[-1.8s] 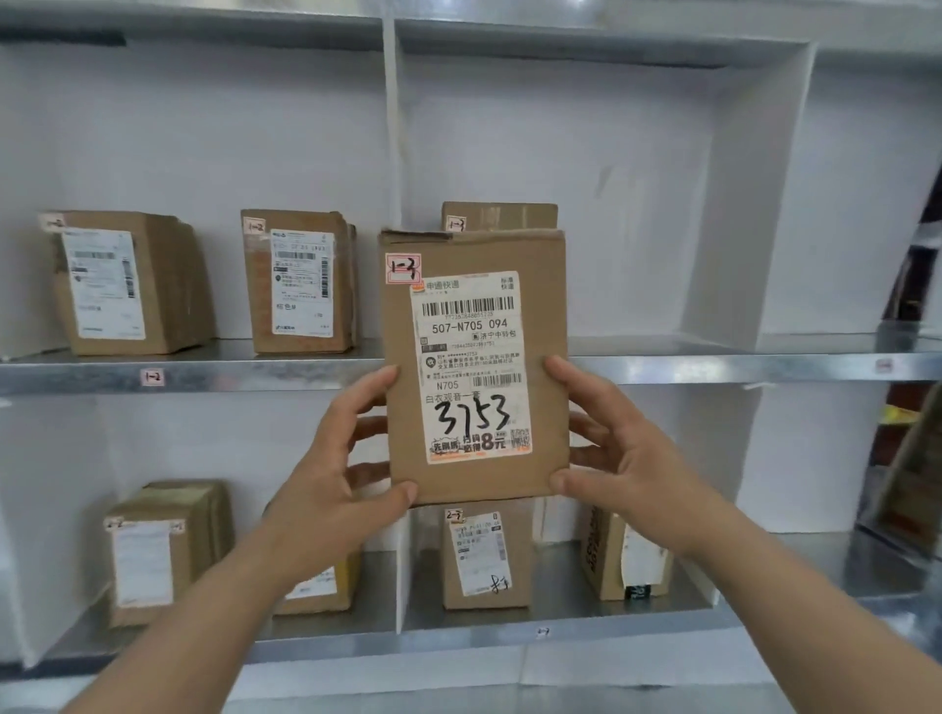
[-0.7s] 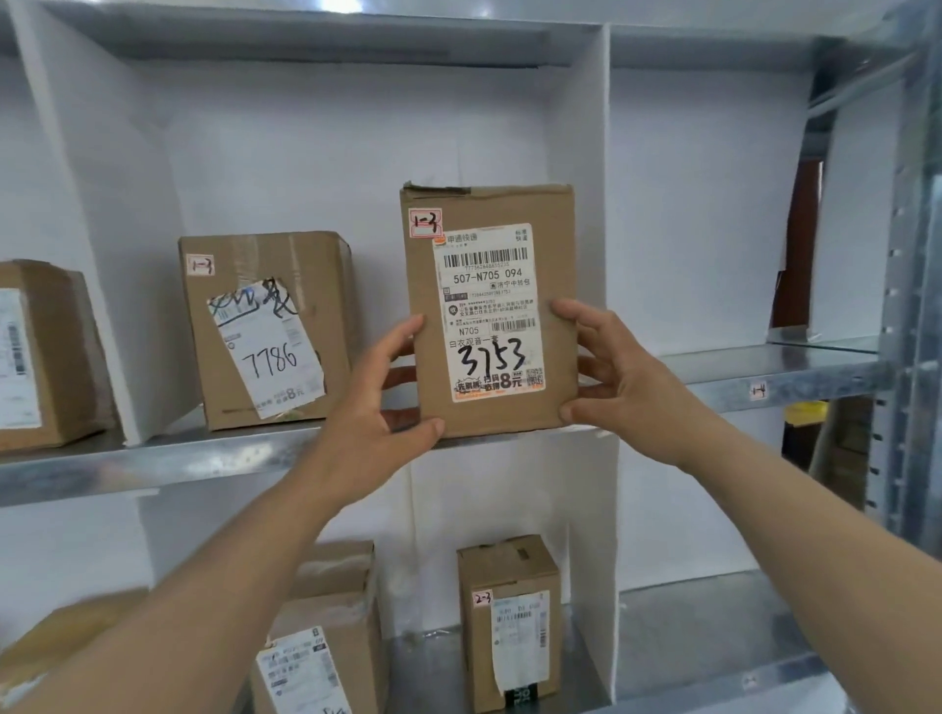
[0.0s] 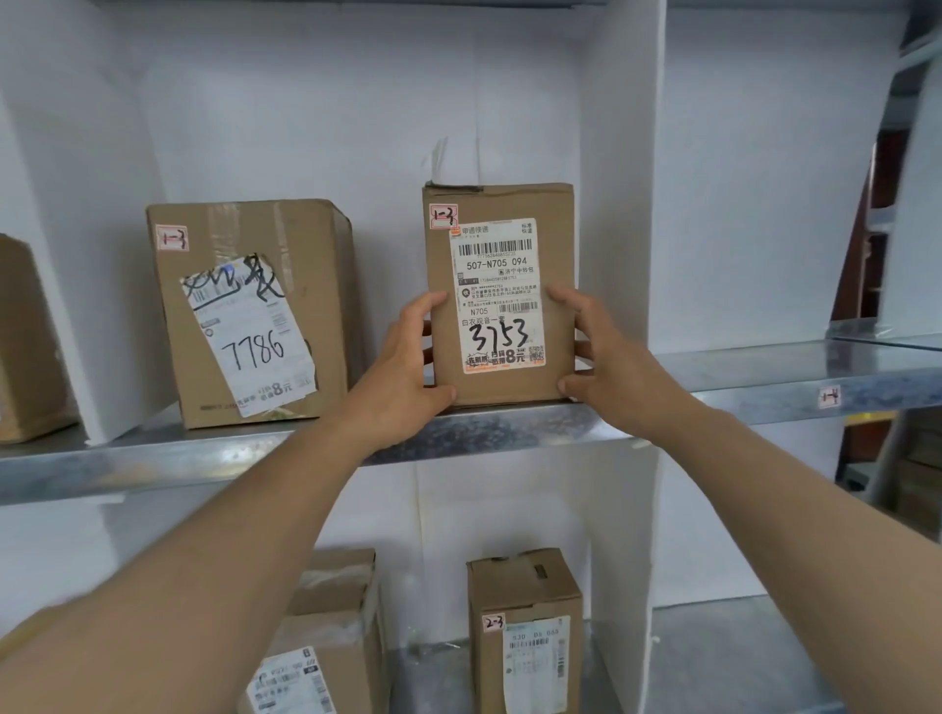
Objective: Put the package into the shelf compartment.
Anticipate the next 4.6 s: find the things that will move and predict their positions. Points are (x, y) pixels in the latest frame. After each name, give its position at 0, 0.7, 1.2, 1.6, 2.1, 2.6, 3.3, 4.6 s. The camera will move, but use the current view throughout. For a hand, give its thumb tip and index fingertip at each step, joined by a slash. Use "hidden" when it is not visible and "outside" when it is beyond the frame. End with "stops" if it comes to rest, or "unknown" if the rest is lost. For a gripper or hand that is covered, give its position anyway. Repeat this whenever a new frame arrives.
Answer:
left hand: (459, 390)/(446, 290) (464, 388)/(454, 289) (441, 435)/(448, 398) outside outside unknown
right hand: (559, 386)/(546, 286) (559, 379)/(545, 284) (547, 436)/(538, 401) outside outside unknown

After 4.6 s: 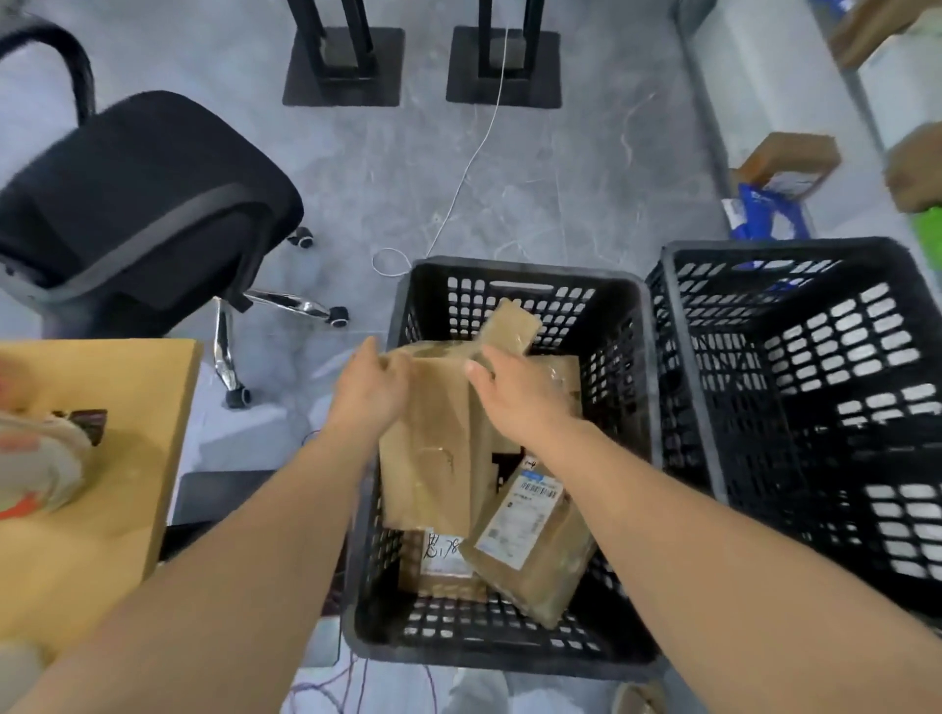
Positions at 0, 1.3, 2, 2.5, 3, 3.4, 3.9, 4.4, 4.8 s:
cardboard box labeled 530-D5 040, tag 1-4: (436, 439) (493, 516) (520, 480) (535, 480) (541, 479) (651, 470) hidden hidden hidden
left hand: (396, 353)/(382, 342) (491, 536)/(471, 524) (516, 578)/(471, 476) (537, 586)/(489, 478) (543, 606)/(491, 476) outside/(571, 466) unknown
right hand: (470, 356)/(475, 352) (544, 470)/(549, 450) (596, 550)/(592, 456) (613, 570)/(606, 466) (612, 576)/(612, 467) (760, 691)/(842, 515) unknown

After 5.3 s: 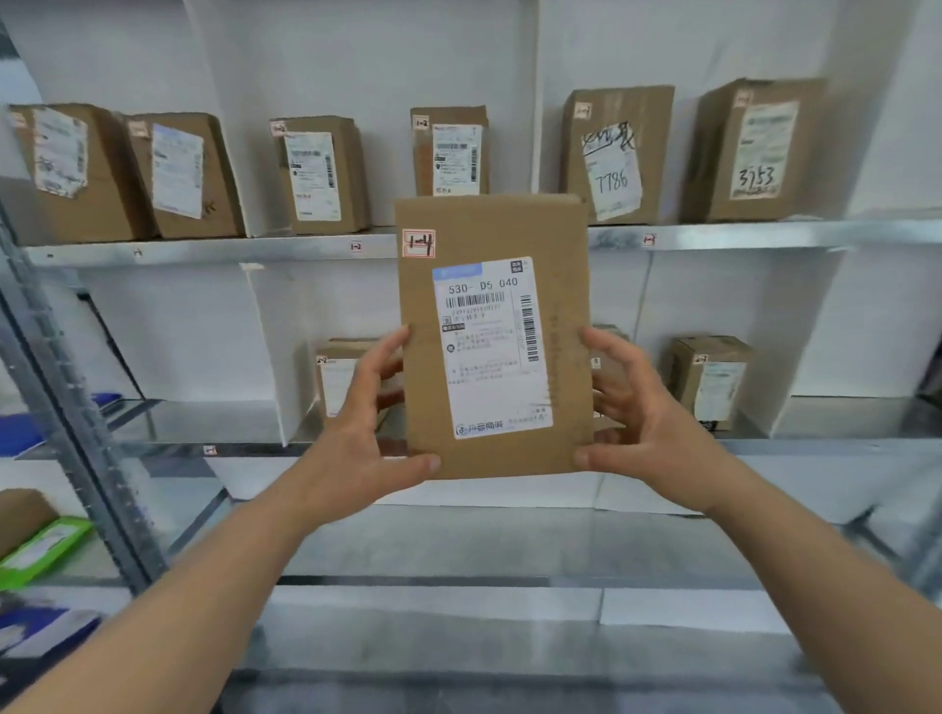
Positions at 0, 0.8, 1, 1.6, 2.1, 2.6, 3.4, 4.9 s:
cardboard box labeled 530-D5 040, tag 1-4: (496, 336) (699, 269) (783, 253) outside outside outside (921, 140) (907, 197)
left hand: (444, 459)/(402, 326) (637, 356)/(631, 253) (718, 341)/(716, 237) outside outside outside (887, 203)/(913, 125) (829, 431)/(786, 419)
right hand: (567, 459)/(577, 334) (741, 371)/(780, 272) (829, 358)/(878, 257) outside outside outside outside (817, 437)/(813, 415)

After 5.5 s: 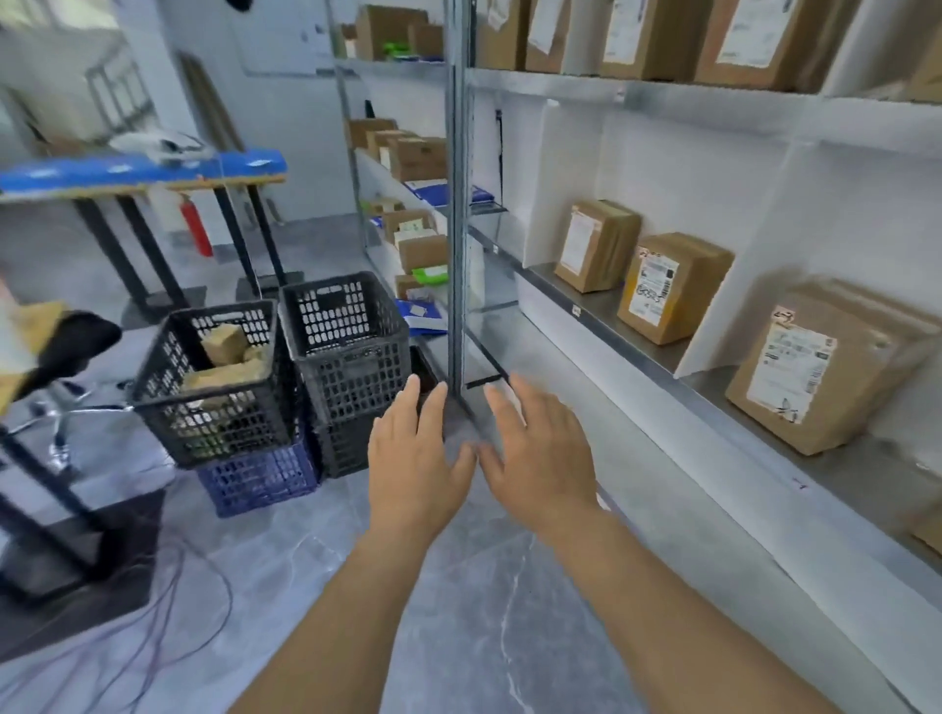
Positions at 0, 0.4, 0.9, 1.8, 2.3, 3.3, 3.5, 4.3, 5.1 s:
narrow cardboard box marked 7786, tag 2-1: (224, 345) (224, 345) (224, 345) (224, 345) (224, 345) (219, 343) (212, 341) (217, 362) (211, 345)
left hand: (467, 439)/(436, 380) (280, 396)/(236, 352) (224, 362)/(178, 338) (191, 296)/(169, 286) (171, 290)/(157, 285) (201, 334)/(196, 341) (187, 331)/(191, 335) (200, 363)/(195, 362) (200, 355)/(184, 336)
right hand: (484, 452)/(498, 393) (310, 416)/(312, 363) (244, 363)/(252, 332) (204, 281)/(208, 272) (196, 283)/(202, 280) (222, 323)/(228, 325) (215, 317)/(224, 325) (227, 358)/(232, 345) (225, 347)/(224, 326)

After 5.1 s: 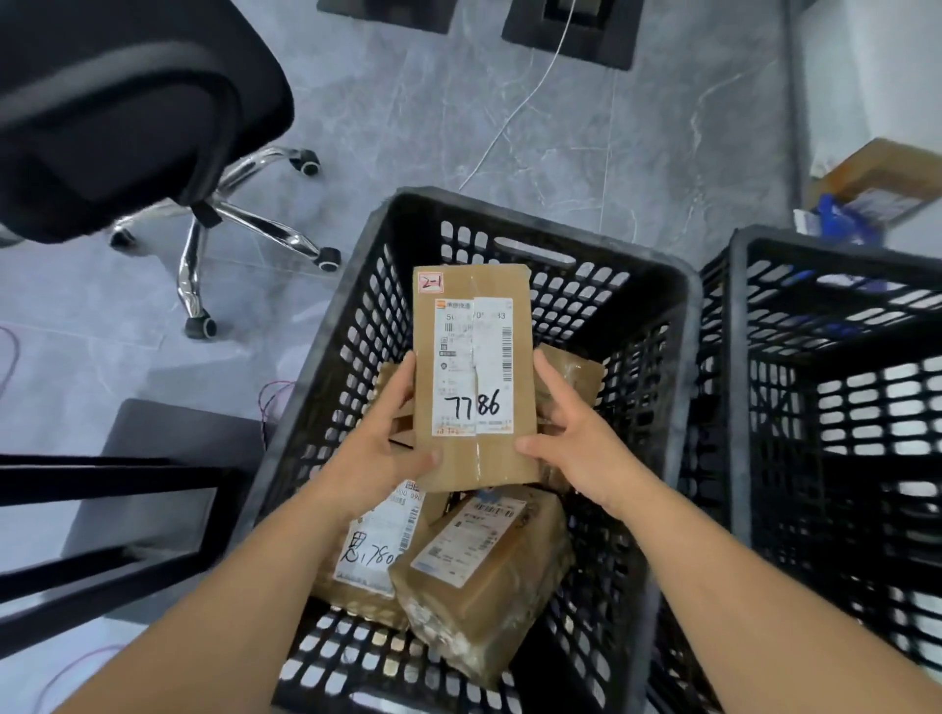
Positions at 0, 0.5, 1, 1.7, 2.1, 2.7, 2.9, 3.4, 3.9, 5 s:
narrow cardboard box marked 7786, tag 2-1: (474, 375) (593, 124) hidden hidden hidden hidden hidden hidden hidden hidden
left hand: (440, 458)/(418, 352) (465, 408)/(423, 57) unknown
right hand: (513, 442)/(534, 345) (663, 396)/(835, 50) unknown

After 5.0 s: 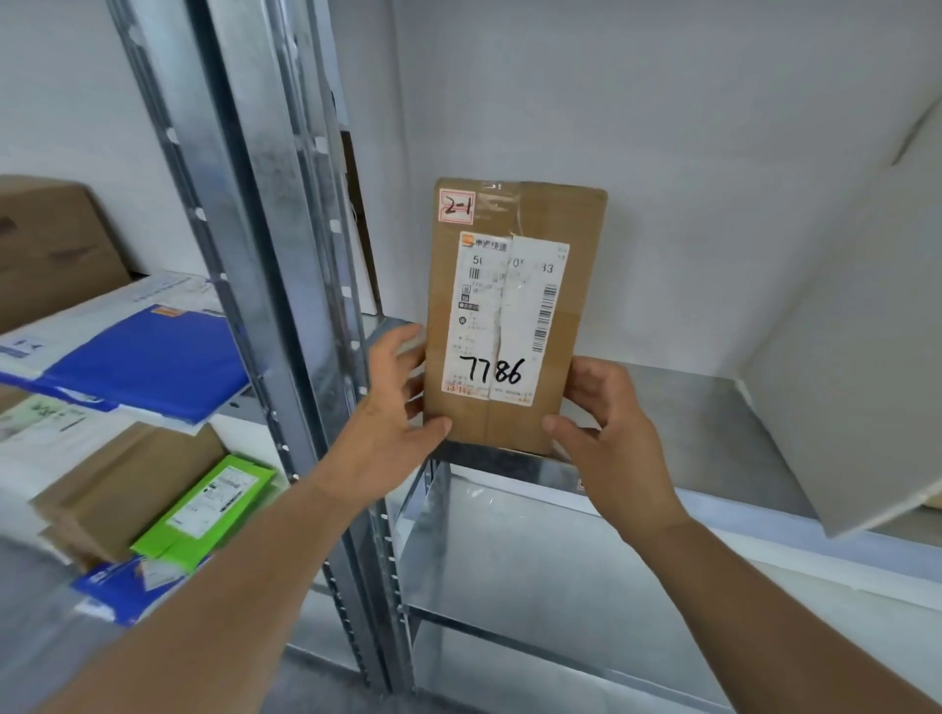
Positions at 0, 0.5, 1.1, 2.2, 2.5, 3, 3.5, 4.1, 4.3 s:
narrow cardboard box marked 7786, tag 2-1: (509, 317) (495, 293) (495, 292) hidden hidden hidden hidden hidden hidden
left hand: (445, 417)/(430, 318) (445, 358)/(446, 308) (429, 443)/(405, 360) unknown
right hand: (544, 416)/(562, 369) (528, 389)/(545, 358) (535, 425)/(543, 393) unknown

